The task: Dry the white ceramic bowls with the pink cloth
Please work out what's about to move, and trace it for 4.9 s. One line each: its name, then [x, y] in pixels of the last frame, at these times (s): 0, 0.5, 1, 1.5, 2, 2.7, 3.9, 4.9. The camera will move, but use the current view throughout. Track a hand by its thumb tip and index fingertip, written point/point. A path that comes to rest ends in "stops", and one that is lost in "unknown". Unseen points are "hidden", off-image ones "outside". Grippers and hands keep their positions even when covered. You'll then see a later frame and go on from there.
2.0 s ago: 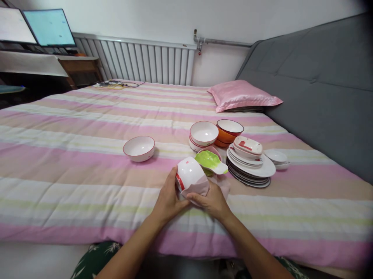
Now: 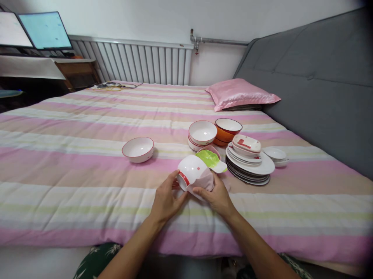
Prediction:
right hand: [193, 188]/[200, 171] [195, 188]/[201, 171] [191, 189]/[201, 168] [194, 189]/[202, 168] [204, 177]/[211, 169] [205, 177]/[205, 169] [195, 183]/[203, 173] [191, 186]/[201, 169]

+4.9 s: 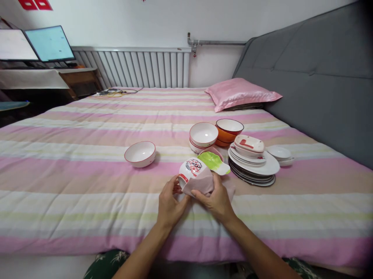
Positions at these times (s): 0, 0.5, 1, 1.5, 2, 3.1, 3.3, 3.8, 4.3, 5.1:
left hand: [188, 193]/[180, 176] [184, 194]/[184, 174] [183, 191]/[183, 174] [181, 190]/[179, 173] [190, 195]/[184, 176] [185, 194]/[181, 172] [182, 192]/[182, 174] [182, 191]/[180, 174] [186, 195]/[183, 176] [187, 193]/[181, 176]

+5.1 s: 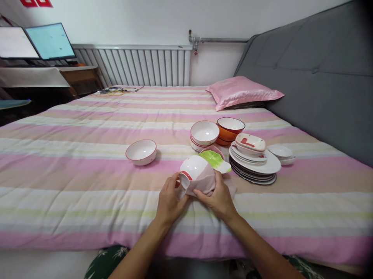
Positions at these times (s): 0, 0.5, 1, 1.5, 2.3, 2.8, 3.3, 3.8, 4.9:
left hand: [188, 191]/[182, 174] [188, 192]/[181, 172] [181, 190]/[182, 171] [181, 189]/[179, 171] [189, 190]/[180, 173] [180, 188]/[183, 172] [187, 192]/[185, 174] [184, 190]/[182, 173] [186, 194]/[184, 175]

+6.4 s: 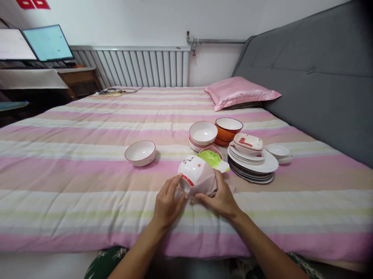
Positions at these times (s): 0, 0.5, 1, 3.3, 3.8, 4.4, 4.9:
white ceramic bowl with red print: [194, 172] [193, 172] [191, 172] [190, 173] [190, 174] [188, 175] [182, 178]
pink cloth: [206, 184] [204, 183] [203, 183] [203, 186] [204, 185] [208, 186] [202, 191]
right hand: [197, 193]/[207, 167] [195, 192]/[205, 168] [195, 192]/[205, 166] [194, 194]/[202, 172] [194, 194]/[202, 172] [193, 196]/[200, 171] [188, 209]/[178, 191]

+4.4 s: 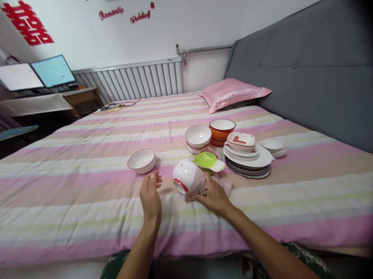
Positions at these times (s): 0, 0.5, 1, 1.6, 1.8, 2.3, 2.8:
white ceramic bowl with red print: [188, 177] [181, 180] [180, 180] [186, 179] [187, 179] [176, 177] [176, 176]
pink cloth: [207, 186] [202, 190] [200, 189] [206, 189] [206, 189] [191, 192] [194, 191]
left hand: [155, 177]/[161, 176] [175, 178]/[177, 187] [180, 182]/[174, 176] [189, 186]/[181, 178] [188, 187]/[181, 177] [171, 180]/[169, 185] [172, 179]/[169, 185]
right hand: [194, 196]/[199, 172] [190, 209]/[179, 193] [192, 209]/[184, 195] [188, 210]/[188, 210] [188, 212]/[187, 204] [206, 179]/[205, 169] [211, 166]/[211, 165]

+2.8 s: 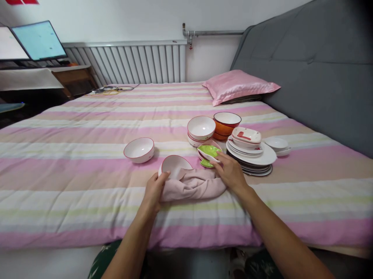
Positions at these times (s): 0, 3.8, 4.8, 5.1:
pink cloth: [193, 185] [194, 185] [203, 185] [204, 180]
green and white leaf-shaped dish: [209, 153] [220, 151] stops
left hand: [170, 172]/[167, 177] [170, 171]/[168, 176] [181, 176]/[178, 170] [178, 176]/[177, 170]

